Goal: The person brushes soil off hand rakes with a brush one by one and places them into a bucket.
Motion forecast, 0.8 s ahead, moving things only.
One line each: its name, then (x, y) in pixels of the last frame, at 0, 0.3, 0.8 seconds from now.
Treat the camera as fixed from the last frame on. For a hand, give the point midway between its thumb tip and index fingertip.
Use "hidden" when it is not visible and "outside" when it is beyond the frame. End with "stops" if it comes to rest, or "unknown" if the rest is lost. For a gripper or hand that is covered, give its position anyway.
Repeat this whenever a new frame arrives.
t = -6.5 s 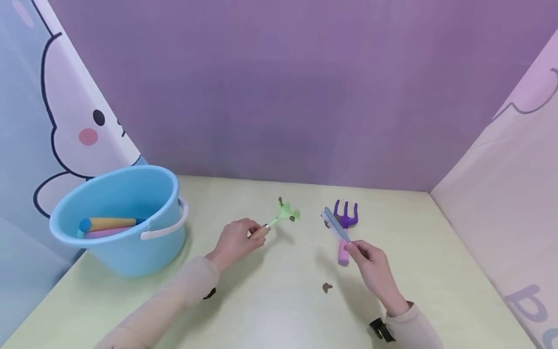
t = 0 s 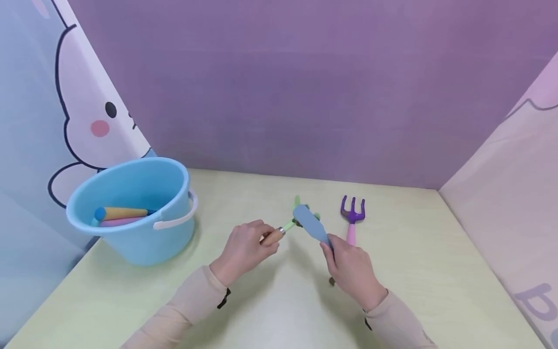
left hand: (274, 241) (270, 238) (265, 246)

